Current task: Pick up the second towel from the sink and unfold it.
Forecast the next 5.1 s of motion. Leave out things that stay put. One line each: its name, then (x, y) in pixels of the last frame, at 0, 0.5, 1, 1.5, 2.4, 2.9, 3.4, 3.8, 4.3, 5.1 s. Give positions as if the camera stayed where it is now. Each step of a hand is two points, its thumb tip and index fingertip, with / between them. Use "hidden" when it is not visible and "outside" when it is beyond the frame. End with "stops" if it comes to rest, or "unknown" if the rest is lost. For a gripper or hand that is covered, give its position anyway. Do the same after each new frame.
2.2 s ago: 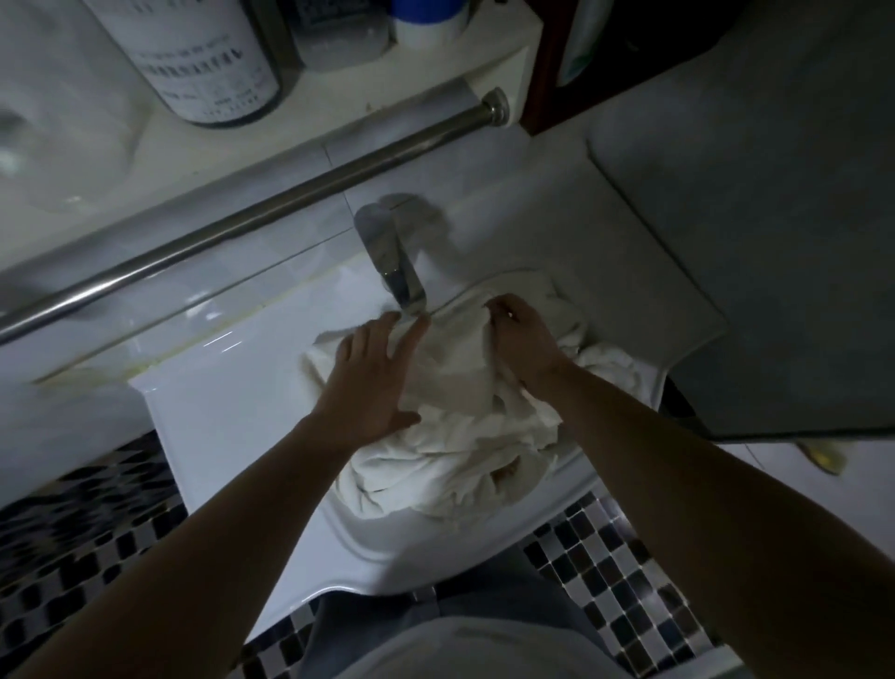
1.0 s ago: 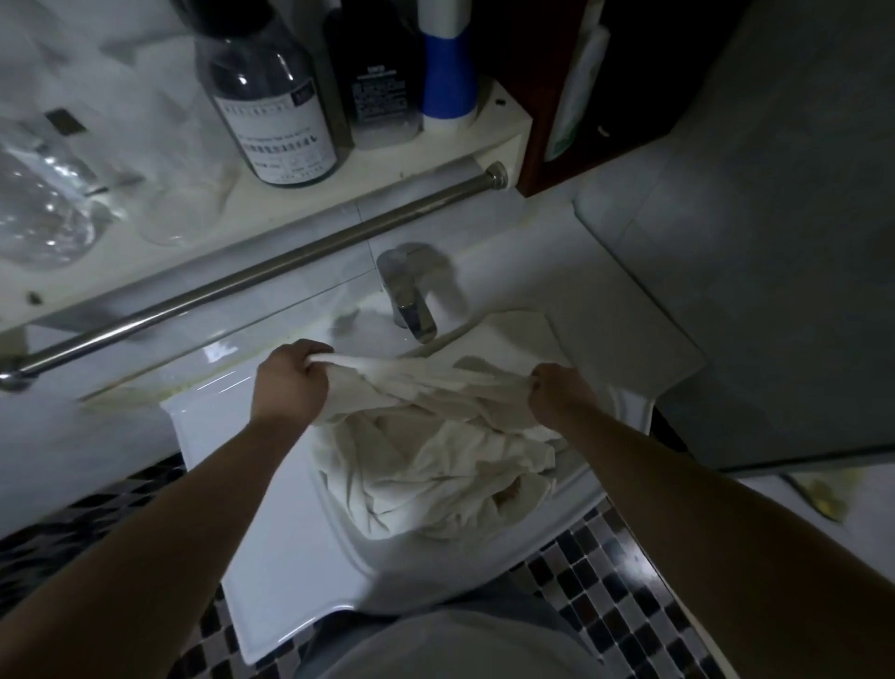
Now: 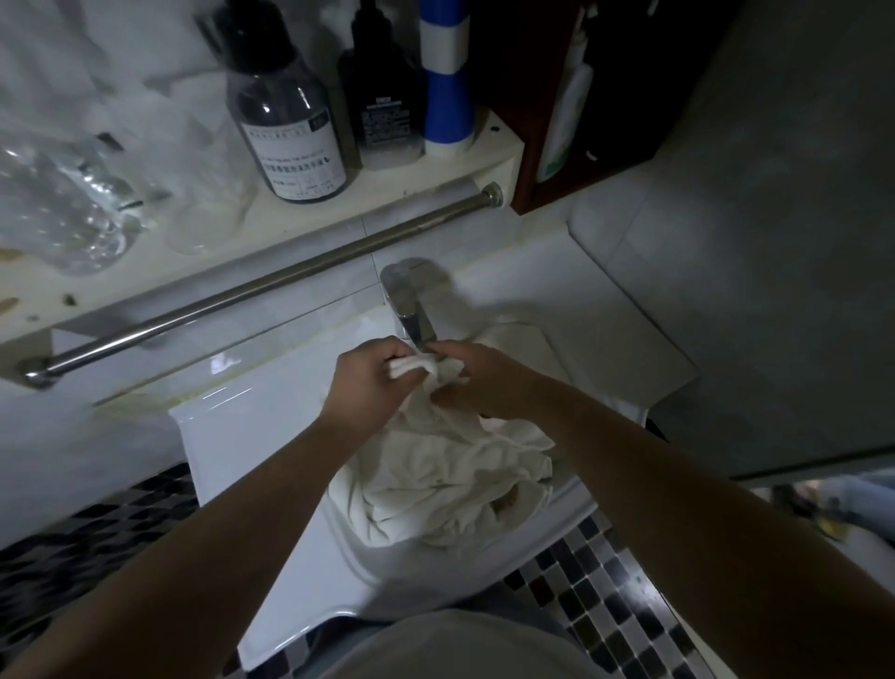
white towel with gold embroidery: (442, 448) (442, 416) (453, 441) (462, 392) (388, 411) (423, 452) (465, 422) (469, 460) (462, 482) (461, 488)
left hand: (423, 369)/(421, 365) (335, 360)/(348, 350) (444, 352)/(451, 335) (349, 324)/(377, 309) (267, 252)/(307, 230) (467, 265)/(449, 276) (373, 233)/(329, 298) (482, 216)/(461, 201) (540, 261)/(564, 222) (584, 195)/(584, 195)
right hand: (432, 394)/(424, 365) (527, 305)/(523, 314) (461, 338)/(473, 353) (532, 262)/(515, 269) (631, 153)/(574, 126) (511, 241)/(502, 252) (634, 196)/(631, 182) (492, 254)/(499, 229) (544, 227)/(552, 197) (597, 216)/(590, 194)

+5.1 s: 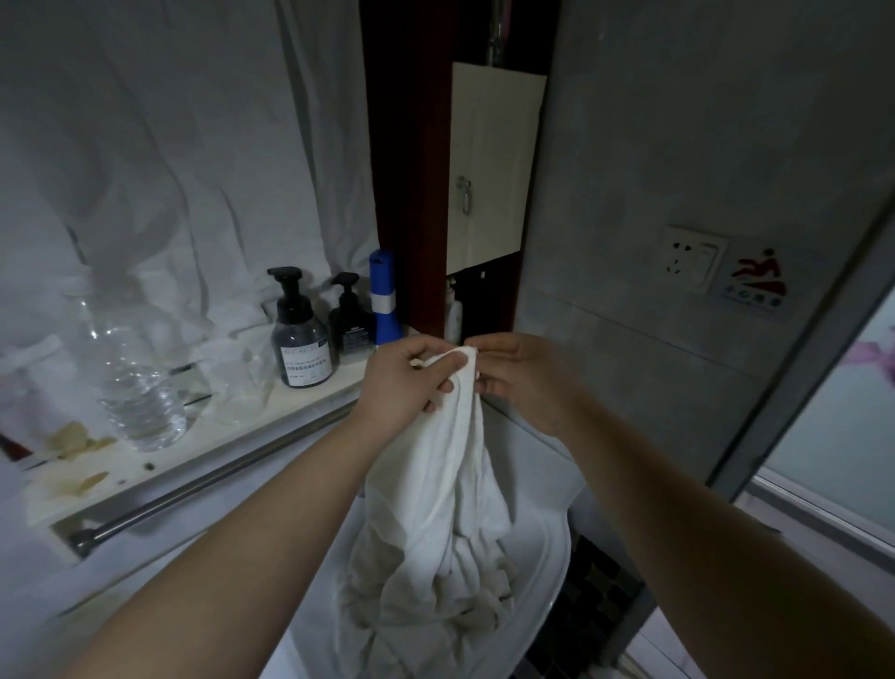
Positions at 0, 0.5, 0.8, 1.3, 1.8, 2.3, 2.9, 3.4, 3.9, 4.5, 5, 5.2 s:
white towel with gold embroidery: (436, 501) (435, 490) (467, 465) (466, 449) (443, 457) (431, 491) (450, 452) (433, 454) (429, 443) (445, 425) (448, 428) (437, 430)
left hand: (460, 351)/(460, 351) (457, 327)/(462, 347) (483, 310)/(477, 340) (417, 345)/(397, 372) (384, 348)/(375, 380) (441, 322)/(443, 346) (429, 376)/(402, 397) (396, 386)/(368, 416) (365, 386)/(343, 385) (312, 413)/(329, 404) (295, 423)/(291, 452) (283, 394)/(273, 410)
right hand: (467, 359)/(460, 349) (472, 326)/(462, 320) (525, 268)/(513, 262) (573, 241)/(571, 227) (533, 264)/(526, 255) (439, 360)/(421, 331) (494, 271)/(494, 262) (496, 268)/(496, 257) (483, 252)/(484, 239) (521, 237)/(519, 229) (553, 255)/(538, 258) (560, 265)/(548, 272)

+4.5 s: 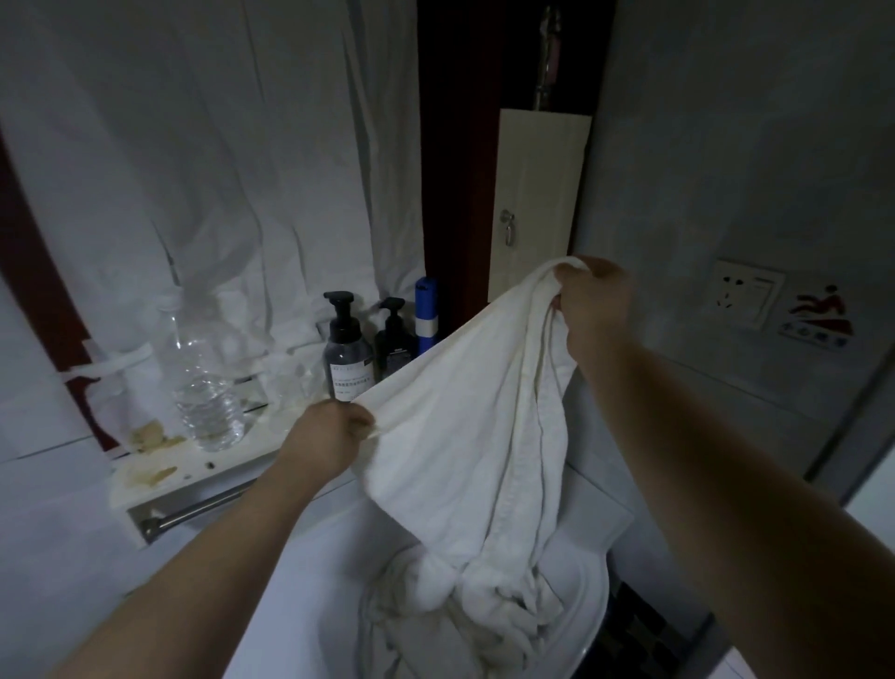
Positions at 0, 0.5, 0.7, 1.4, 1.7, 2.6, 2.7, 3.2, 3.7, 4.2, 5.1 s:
white towel with gold embroidery: (478, 448) (481, 451) (470, 452) (455, 451) (447, 446) (436, 421) (431, 429) (432, 439) (431, 446) (431, 448) (453, 457)
left hand: (354, 428)/(371, 420) (338, 435)/(333, 462) (329, 407)/(320, 422) (292, 356)/(286, 367) (277, 329)/(268, 339) (343, 146)/(326, 158) (352, 170)/(336, 178) (426, 205)/(411, 226) (425, 220)/(418, 236) (407, 250)/(422, 240) (476, 289)/(476, 287)
right hand: (560, 269)/(558, 261) (592, 287)/(577, 290) (599, 297)/(587, 303) (592, 286)/(580, 279) (585, 284)/(574, 276) (534, 146)/(531, 159) (508, 173)/(508, 180) (427, 222)/(434, 223) (427, 224)/(419, 226) (426, 237)/(424, 221) (474, 255)/(462, 236)

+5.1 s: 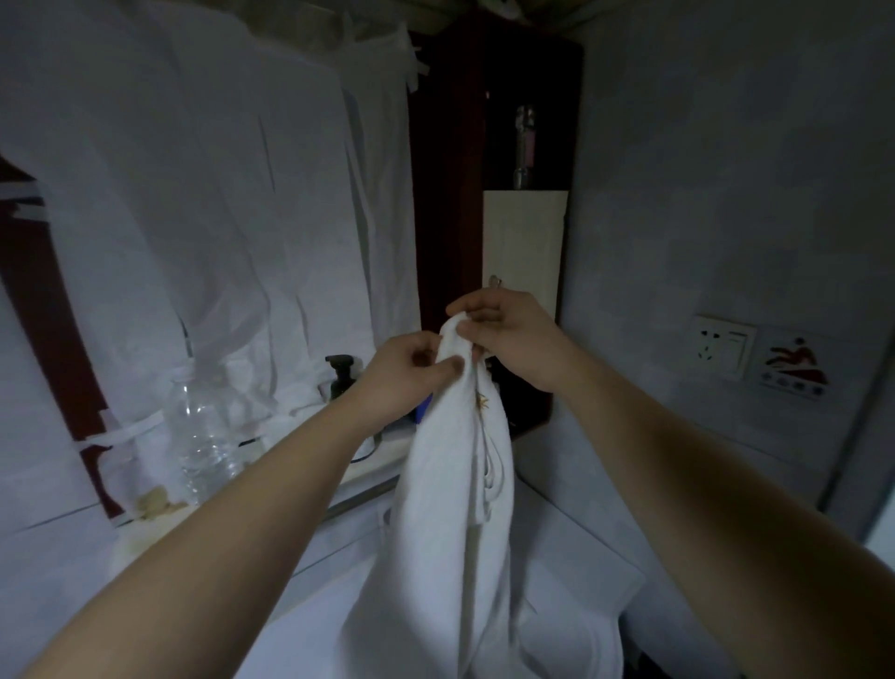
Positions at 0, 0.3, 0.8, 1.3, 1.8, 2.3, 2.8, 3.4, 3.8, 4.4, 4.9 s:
white towel with gold embroidery: (445, 518) (441, 525) (445, 500) (438, 496) (439, 498) (455, 496) (442, 467) (446, 458) (443, 458) (444, 425) (433, 383)
left hand: (463, 355)/(463, 353) (455, 373)/(454, 373) (368, 409)/(341, 413) (337, 361)/(313, 389) (325, 401)/(308, 392) (330, 427)/(335, 434) (337, 342)/(320, 337) (317, 337)/(310, 336) (312, 330)/(310, 327) (318, 258)/(311, 248) (285, 156)/(288, 142)
right hand: (460, 324)/(448, 309) (461, 338)/(449, 325) (525, 313)/(519, 303) (519, 316)/(506, 312) (509, 312)/(495, 311) (532, 314)/(516, 312) (545, 291)/(537, 279) (526, 272)/(522, 260) (513, 276)/(520, 259) (536, 211)/(540, 196) (548, 128)/(559, 98)

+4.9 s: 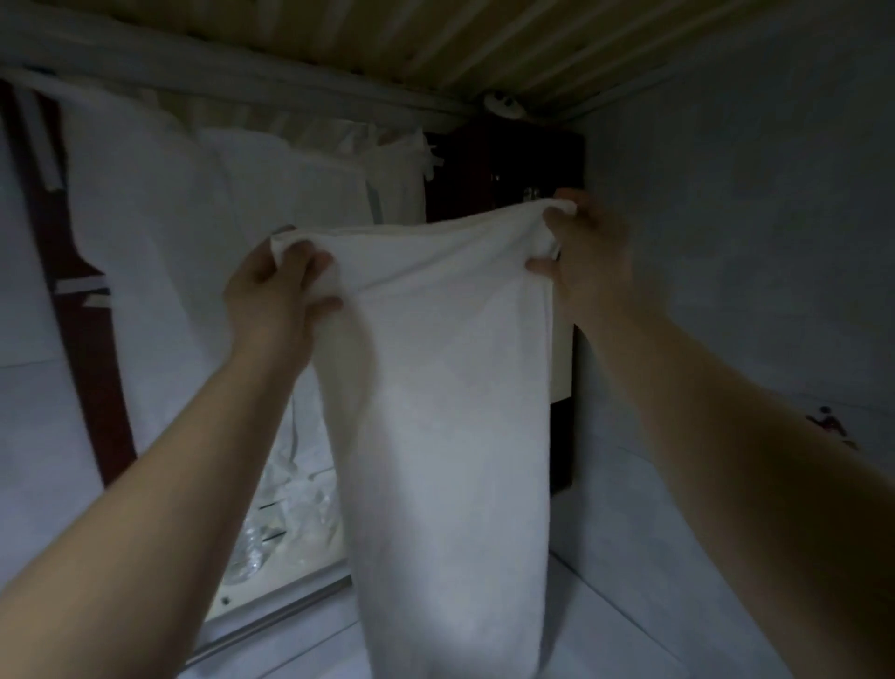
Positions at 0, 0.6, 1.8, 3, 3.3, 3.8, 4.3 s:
white towel with gold embroidery: (441, 455) (418, 484) (201, 508) outside outside outside outside
left hand: (310, 253)/(314, 241) (282, 297)/(281, 297) outside outside outside outside outside
right hand: (544, 219)/(553, 193) (504, 268)/(506, 252) (310, 254)/(315, 238) (375, 448)/(362, 427) (410, 554)/(391, 550) outside outside

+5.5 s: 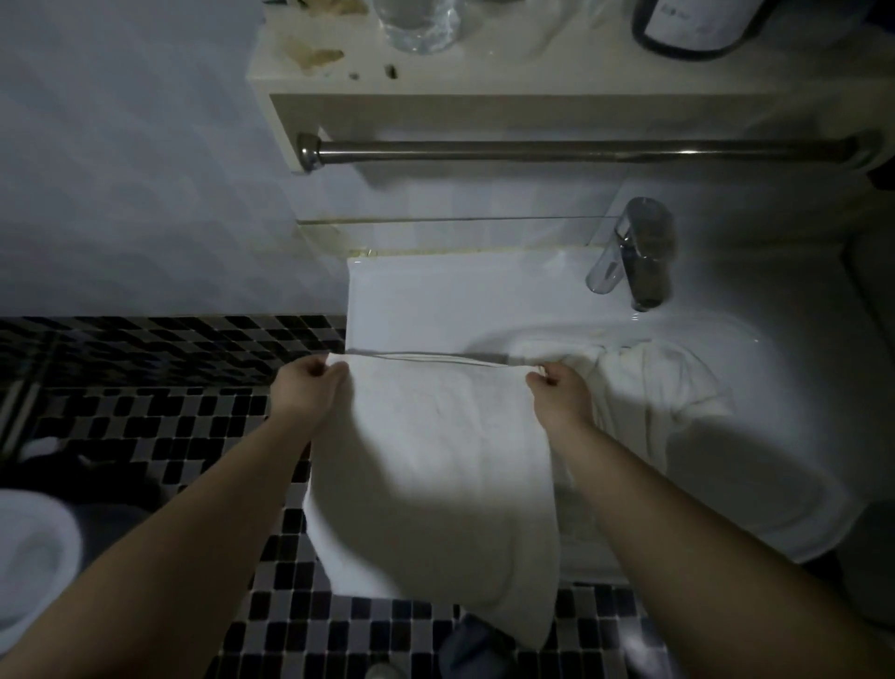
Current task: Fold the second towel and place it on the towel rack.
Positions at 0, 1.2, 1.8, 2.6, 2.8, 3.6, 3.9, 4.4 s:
white towel with gold embroidery: (434, 483) (435, 407) (430, 406) (428, 409) (424, 415) (423, 441) (426, 440) (427, 431)
left hand: (338, 360)/(336, 365) (355, 338)/(328, 338) (340, 372)/(332, 398) (347, 440)/(337, 476) (345, 468)/(327, 503) (328, 494)/(300, 503) (344, 441)/(318, 443) (335, 388)/(319, 361)
right hand: (533, 373)/(528, 369) (509, 312)/(524, 303) (499, 368)/(504, 367) (491, 418)/(501, 409) (491, 452)/(507, 449) (489, 501)/(513, 475) (488, 431)/(508, 408) (496, 383)/(522, 341)

